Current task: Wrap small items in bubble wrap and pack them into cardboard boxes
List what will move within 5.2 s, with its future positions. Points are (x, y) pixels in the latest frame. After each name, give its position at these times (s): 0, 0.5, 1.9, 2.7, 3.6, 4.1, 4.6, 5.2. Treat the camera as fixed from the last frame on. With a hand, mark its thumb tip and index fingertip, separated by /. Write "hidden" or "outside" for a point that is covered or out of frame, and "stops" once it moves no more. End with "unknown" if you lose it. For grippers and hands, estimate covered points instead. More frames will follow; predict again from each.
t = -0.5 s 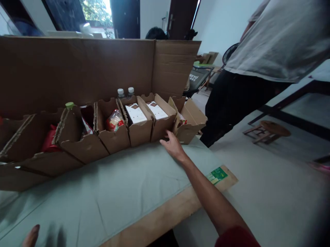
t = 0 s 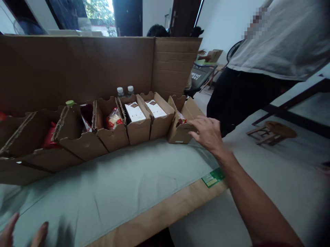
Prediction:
cardboard box with red snack packets: (185, 123) (173, 142) (163, 136) stops
bubble wrap strip: hidden hidden hidden outside (102, 195) (108, 192) (105, 187) (105, 186)
right hand: (194, 130)/(192, 124) (155, 144)/(155, 145) (121, 185)/(118, 184) outside (131, 178)/(130, 166) (139, 181)/(137, 174) (126, 172)/(120, 171) (102, 196)/(96, 187)

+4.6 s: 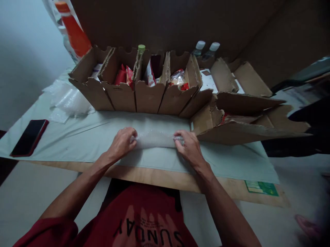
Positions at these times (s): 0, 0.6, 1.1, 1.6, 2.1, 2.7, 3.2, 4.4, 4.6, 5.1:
bubble wrap strip: (156, 140) (154, 140) (155, 141) (151, 142) (155, 141) (157, 136) (158, 143) (153, 157) (168, 166) outside
left hand: (132, 138)/(136, 136) (142, 146)/(148, 138) (134, 139)/(139, 131) (138, 157)/(138, 142) (139, 156)/(140, 144) (143, 152)/(149, 149) (146, 150)/(152, 146) (153, 159)/(154, 156) (161, 169)/(165, 167) (225, 135)/(243, 120)
right hand: (177, 138)/(171, 134) (151, 146)/(147, 137) (173, 135)/(170, 130) (168, 124)/(164, 113) (157, 156)/(153, 146) (156, 156)/(153, 152) (164, 154)/(162, 147) (161, 163)/(159, 155) (165, 172)/(163, 154) outside

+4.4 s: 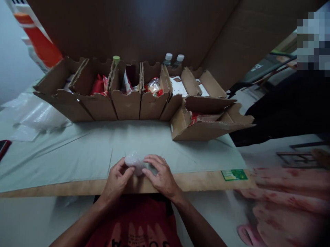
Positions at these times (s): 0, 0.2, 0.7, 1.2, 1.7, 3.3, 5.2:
cardboard box with red snack packets: (206, 121) (206, 121) (206, 121) (212, 125) (212, 123) (207, 123) (193, 135)
bubble wrap strip: (135, 163) (150, 170) (270, 99) (203, 121) (191, 126) hidden hidden
left hand: (135, 166)/(136, 162) (144, 174)/(148, 172) (194, 133)/(204, 119) (193, 130)/(200, 130) (195, 128)/(199, 129) (152, 167)/(156, 152) (176, 163)/(169, 139)
right hand: (144, 168)/(142, 160) (148, 177)/(145, 159) (282, 100)/(292, 93) (209, 118)/(208, 118) (193, 127)/(191, 125) (211, 163)/(206, 161) (213, 141)/(216, 133)

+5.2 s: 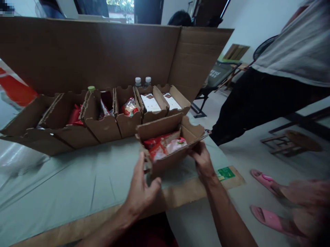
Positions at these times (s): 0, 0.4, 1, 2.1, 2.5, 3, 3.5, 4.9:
cardboard box with red snack packets: (169, 145) (186, 132) (205, 118) (189, 104) stops
cardboard box with white carton: (173, 102) (173, 102) (173, 102) (178, 115) (207, 155) (167, 148) (148, 130) (148, 131)
left hand: (157, 178)/(146, 154) (197, 201)/(200, 176) (147, 178)/(152, 172) (145, 175)/(150, 170) (156, 167)/(152, 149) (145, 170)/(135, 153) (131, 164)/(122, 144) (76, 192)/(90, 176)

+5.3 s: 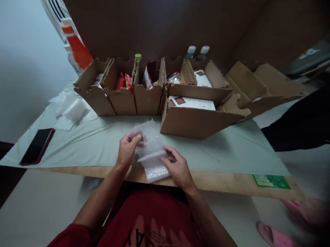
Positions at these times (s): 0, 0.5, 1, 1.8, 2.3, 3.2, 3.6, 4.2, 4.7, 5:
long bubble wrap strip: (152, 151) (146, 143) (161, 150) (166, 151) (160, 152) (158, 153) (155, 154) (152, 169) (143, 156) (143, 144)
left hand: (143, 135)/(142, 134) (141, 126)/(140, 126) (123, 146)/(115, 136) (138, 145)/(139, 143) (125, 148)/(124, 147) (134, 159)/(138, 141) (134, 157)/(139, 146) (120, 135)/(122, 131) (131, 167)/(139, 151) (135, 158)/(136, 146)
right hand: (162, 158)/(162, 146) (155, 146)/(149, 147) (207, 155)/(199, 153) (199, 158)/(195, 153) (195, 151)/(195, 154) (183, 159)/(179, 146) (182, 160)/(177, 151) (181, 180)/(179, 163) (155, 180)/(146, 182) (159, 152)/(156, 143)

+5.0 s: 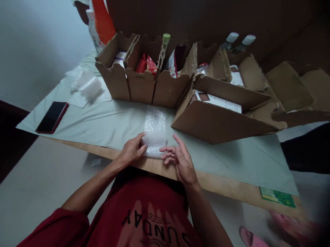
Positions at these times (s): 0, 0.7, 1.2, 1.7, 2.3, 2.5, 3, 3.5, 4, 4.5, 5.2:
long bubble wrap strip: (155, 134) (152, 134) (151, 135) (150, 141) (148, 150) (157, 156) (283, 112) (261, 114) (251, 115) (257, 116) hidden
left hand: (145, 146)/(146, 135) (143, 146)/(147, 139) (143, 145)/(147, 138) (142, 145)/(147, 138) (146, 151)/(145, 144) (153, 155)/(152, 150) (170, 149)/(168, 144) (166, 148)/(162, 145) (171, 146)/(168, 143) (202, 125)/(193, 102) (280, 112)/(246, 52)
right hand: (174, 146)/(169, 136) (161, 149)/(158, 142) (159, 148)/(156, 141) (157, 146)/(155, 139) (156, 154)/(152, 148) (165, 162)/(164, 147) (302, 111)/(297, 107) (262, 103)/(271, 105) (257, 114)/(248, 115) (246, 134)/(243, 125) unknown

